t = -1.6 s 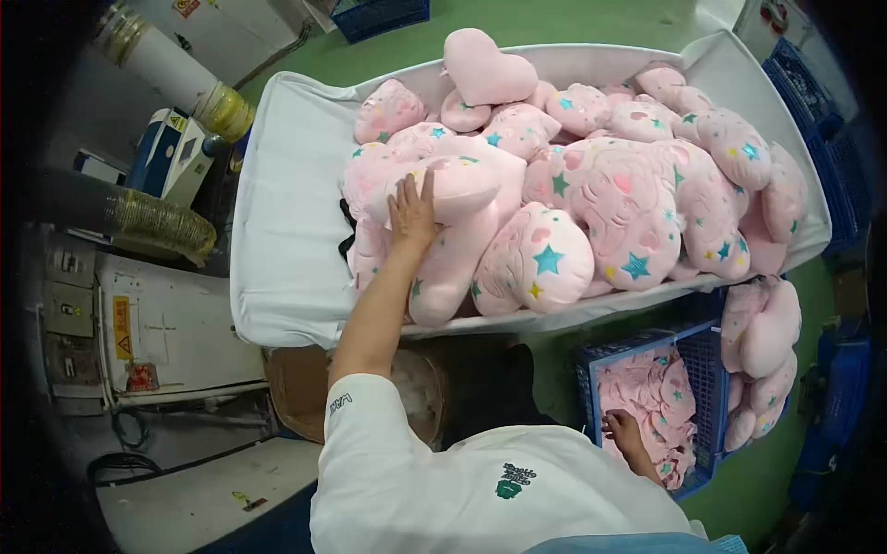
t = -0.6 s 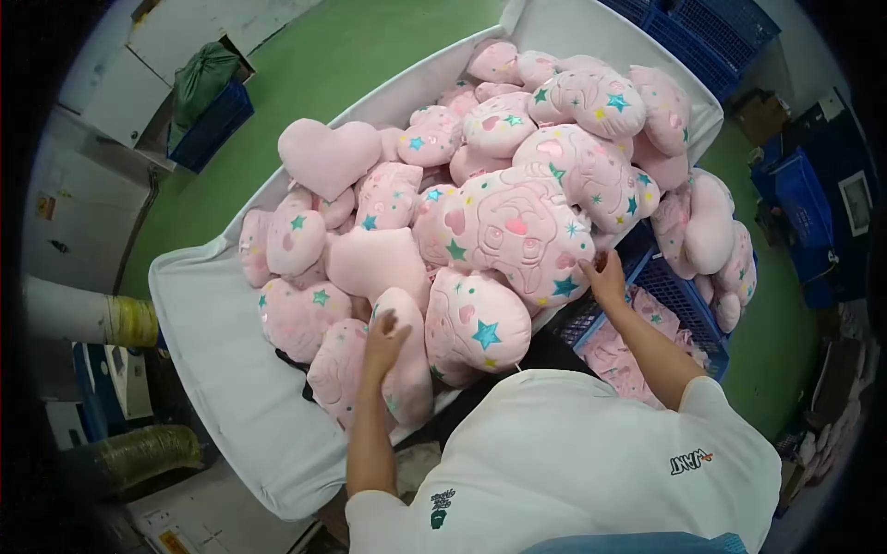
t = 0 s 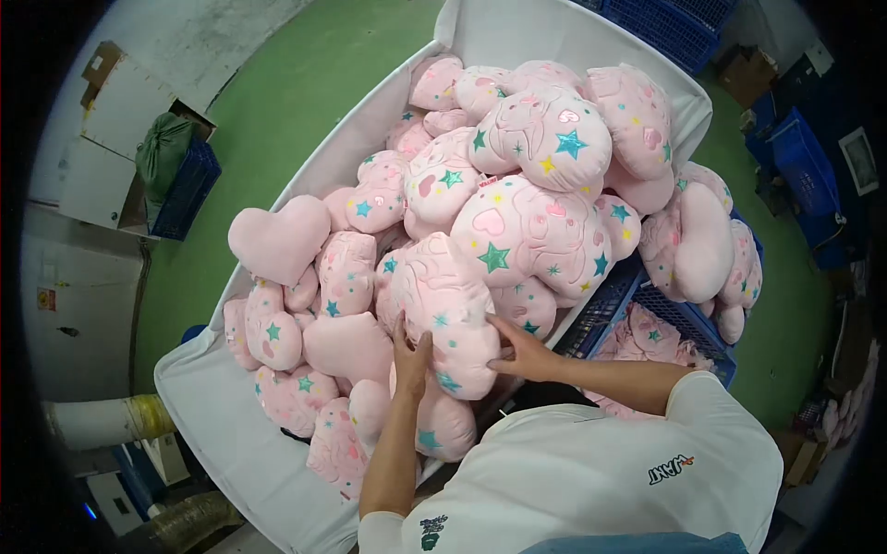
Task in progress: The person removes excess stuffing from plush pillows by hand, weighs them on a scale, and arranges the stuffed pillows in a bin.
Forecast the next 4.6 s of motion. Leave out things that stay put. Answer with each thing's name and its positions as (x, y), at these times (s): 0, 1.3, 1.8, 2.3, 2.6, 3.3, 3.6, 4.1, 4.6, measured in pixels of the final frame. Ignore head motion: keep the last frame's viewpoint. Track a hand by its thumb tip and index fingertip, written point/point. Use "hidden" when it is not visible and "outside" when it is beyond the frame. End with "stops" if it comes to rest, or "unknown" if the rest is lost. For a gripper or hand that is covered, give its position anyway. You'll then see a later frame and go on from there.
pink embroidered heart pillow: (441, 312) (327, 225) (389, 141) stops
pink embroidered heart pillow: (534, 235) (534, 235) (534, 235) (534, 235) (534, 235) (507, 197) (478, 19) (467, 50) (467, 50)
pink embroidered heart pillow: (543, 138) (539, 144) (536, 114) (424, 88) (389, 91) stops
pink embroidered heart pillow: (524, 307) (524, 307) (524, 307) (524, 307) (524, 307) (524, 307) (524, 307) (524, 307) (483, 288)
left hand: (424, 336)/(404, 313) (284, 237)/(286, 233) (414, 268)/(410, 259) (427, 335)/(421, 326) (438, 281)/(422, 269) (422, 207)/(418, 193) (426, 283)/(415, 270) (462, 375)/(438, 353) (443, 401)/(414, 400)
right hand: (492, 366)/(489, 315) (583, 149)/(583, 145) (565, 93)/(561, 92) (451, 120)/(455, 127) (529, 171)/(532, 163) (573, 150)/(572, 144) outside (488, 239)/(488, 215) (503, 283)/(502, 253)

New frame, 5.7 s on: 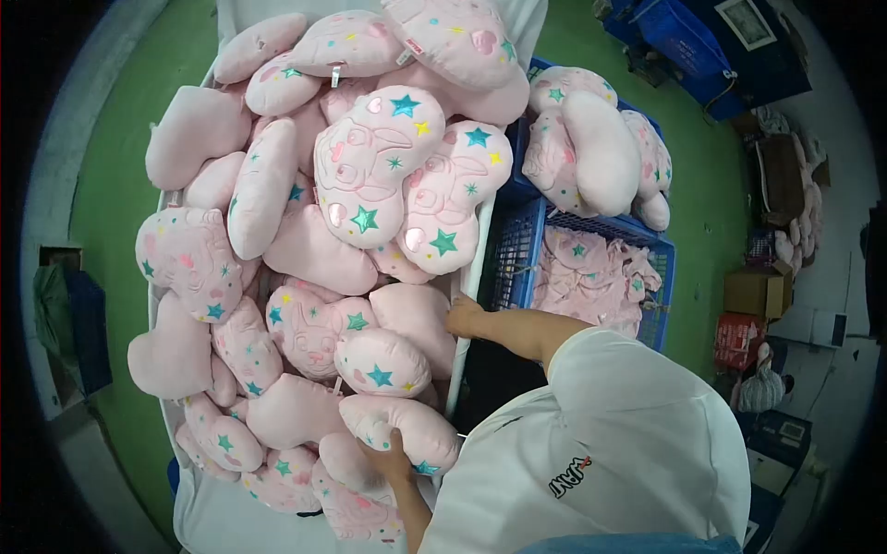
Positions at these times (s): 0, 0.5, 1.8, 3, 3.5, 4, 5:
pink embroidered heart pillow: (402, 432) (401, 437) (239, 490) (209, 494) stops
pink embroidered heart pillow: (383, 363) (383, 363) (383, 363) (222, 464) outside (115, 446) (115, 446)
pink embroidered heart pillow: (353, 464) (353, 464) (353, 464) (352, 488) outside (302, 523) (172, 428)
left hand: (395, 435)/(361, 435) (391, 444)/(358, 441) outside (365, 498)/(349, 504) outside (316, 547)/(301, 544) (209, 441)/(194, 437)
right hand: (449, 325)/(455, 321) (448, 338)/(461, 336) outside/(248, 544) (197, 469)/(198, 455) outside/(277, 551) (282, 498)/(269, 478) (419, 369)/(429, 363)

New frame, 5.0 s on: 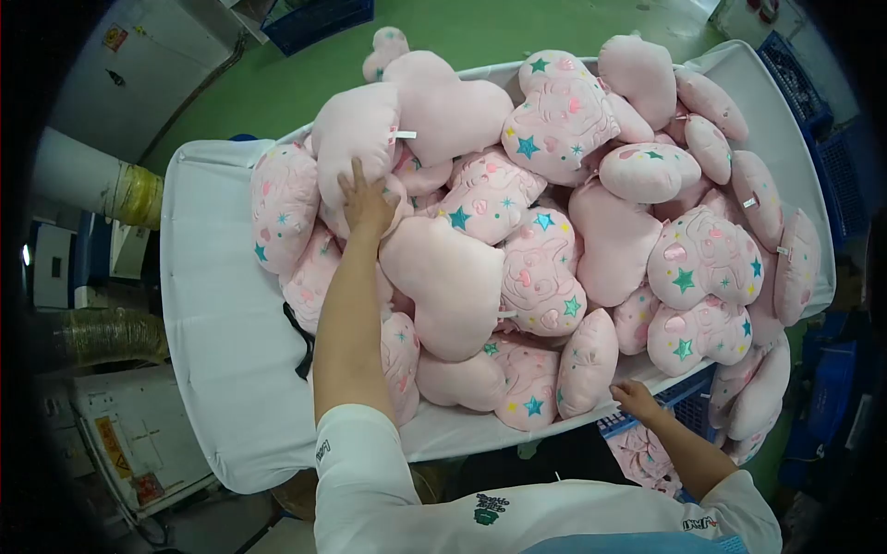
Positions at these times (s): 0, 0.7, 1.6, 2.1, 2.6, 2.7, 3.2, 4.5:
pink embroidered heart pillow: (398, 363) (374, 371) (238, 218) (243, 209) stops
pink embroidered heart pillow: (446, 281) (446, 281) (446, 281) (446, 281) (443, 313) (426, 298) (316, 146) (300, 166)
left hand: (392, 198)/(381, 174) (388, 402)/(349, 381) (239, 250)/(225, 241) (378, 327)/(364, 313) (442, 380)/(410, 338) (431, 378)/(387, 330) (333, 187)/(306, 155) (553, 385)/(555, 388)
right hand: (613, 391)/(612, 395) (424, 396)/(421, 376) (552, 431)/(556, 429) (489, 308)/(500, 294) (476, 360)/(476, 345) (469, 362)/(469, 344) (434, 304)/(435, 299) (619, 374)/(624, 369)

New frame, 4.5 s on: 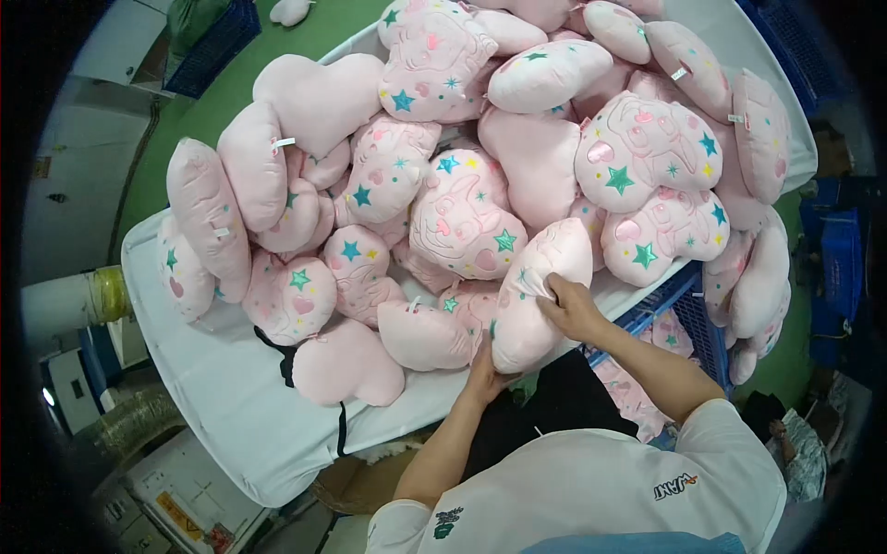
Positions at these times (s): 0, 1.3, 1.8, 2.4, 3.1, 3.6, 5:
pink embroidered heart pillow: (541, 294) (372, 97) stops
pink embroidered heart pillow: (646, 145) (652, 150) (714, 138) outside (486, 12) stops
pink embroidered heart pillow: (761, 134) (761, 134) (761, 134) (761, 134) (761, 134) (766, 132) (763, 8)
left hand: (487, 334)/(500, 333) (557, 94)/(546, 58) (557, 118)/(559, 97) (493, 249)/(479, 231) (517, 328)/(509, 315) (523, 319)/(514, 306) (516, 351)/(505, 342)
right hand: (547, 309)/(552, 303) (706, 154)/(710, 152) (765, 153)/(761, 145) outside (729, 129)/(736, 126) (781, 180)/(768, 177) (572, 101)/(578, 112)

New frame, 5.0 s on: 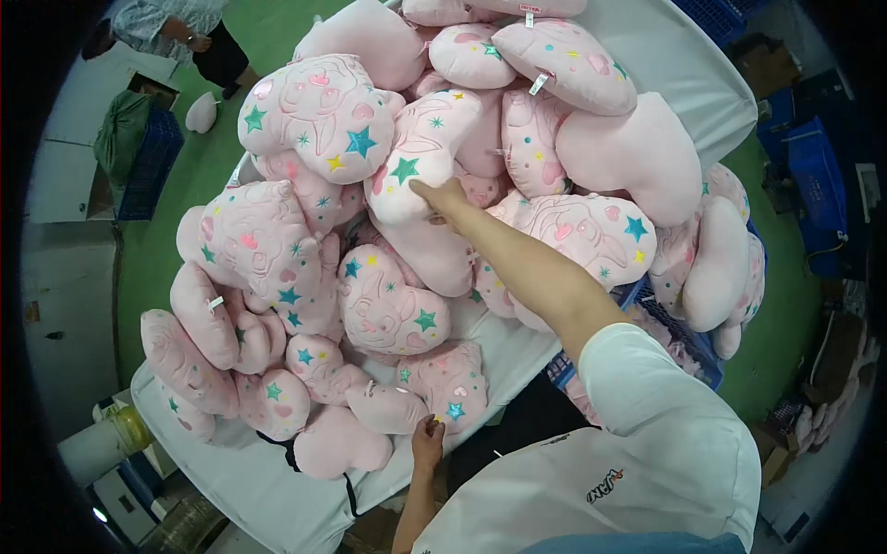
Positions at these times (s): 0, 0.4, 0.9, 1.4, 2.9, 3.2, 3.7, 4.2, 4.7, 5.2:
pink embroidered heart pillow: (420, 155) (451, 175) (401, 10) (385, 37) stops
pink embroidered heart pillow: (575, 252) (575, 252) (575, 252) (575, 252) (469, 140) (455, 136) (463, 152) stops
pink embroidered heart pillow: (432, 249) (432, 249) (432, 249) (432, 249) (432, 249) (432, 249) (432, 249) (412, 255) (448, 341) (454, 336)
left hand: (443, 426)/(435, 418) (442, 432)/(435, 424) (434, 424)/(428, 416) (436, 438)/(430, 431) (434, 220)/(422, 203) (434, 399)/(427, 393) (459, 418)/(448, 410) (423, 425)/(405, 411) (410, 428)/(400, 414) (409, 433)/(396, 418)
right hand: (415, 190)/(434, 190) (489, 180)/(484, 172) (398, 36)/(415, 15) (414, 137)/(410, 107) (520, 212)/(538, 181) (462, 180)/(488, 144) (484, 239)/(499, 205) (437, 263)/(448, 240) (488, 332)/(502, 301) (479, 335)/(473, 303)

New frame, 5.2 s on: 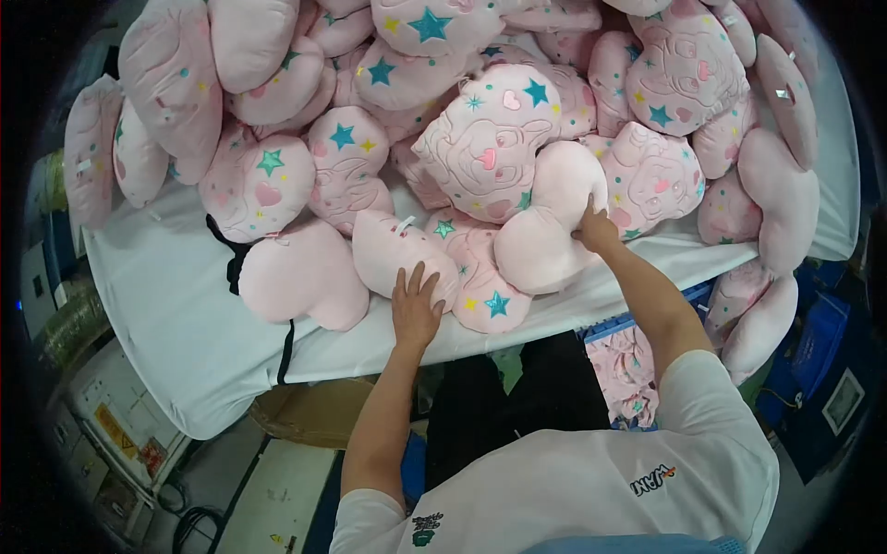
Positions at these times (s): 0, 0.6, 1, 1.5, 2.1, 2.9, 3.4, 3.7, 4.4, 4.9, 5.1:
small pink heart pillow: (403, 258) (402, 256) (396, 260) (396, 277) (409, 269) (427, 270) stops
pink embroidered heart pillow: (761, 328) (761, 328) (761, 328) (761, 328) (761, 328) (761, 328) (761, 328) (761, 324) (830, 352) (621, 88) (630, 85)
left hand: (439, 304)/(435, 277) (437, 305)/(427, 276) (400, 300)/(387, 286) (292, 306)/(271, 292) (261, 288)/(240, 275) (503, 329)/(498, 297) (542, 298)/(532, 273) (557, 301)/(547, 278) (588, 305)/(579, 281) (466, 329)/(452, 309) (438, 358)/(425, 341)
right hand: (580, 234)/(594, 199) (486, 209)/(468, 174) (418, 289)/(427, 242) (414, 292)/(424, 274) (442, 289)/(454, 272) (622, 262)/(627, 241) (745, 361)/(733, 345) (745, 359)/(733, 351) (811, 418)/(813, 413) (633, 180)/(648, 169) (631, 137)/(657, 118)

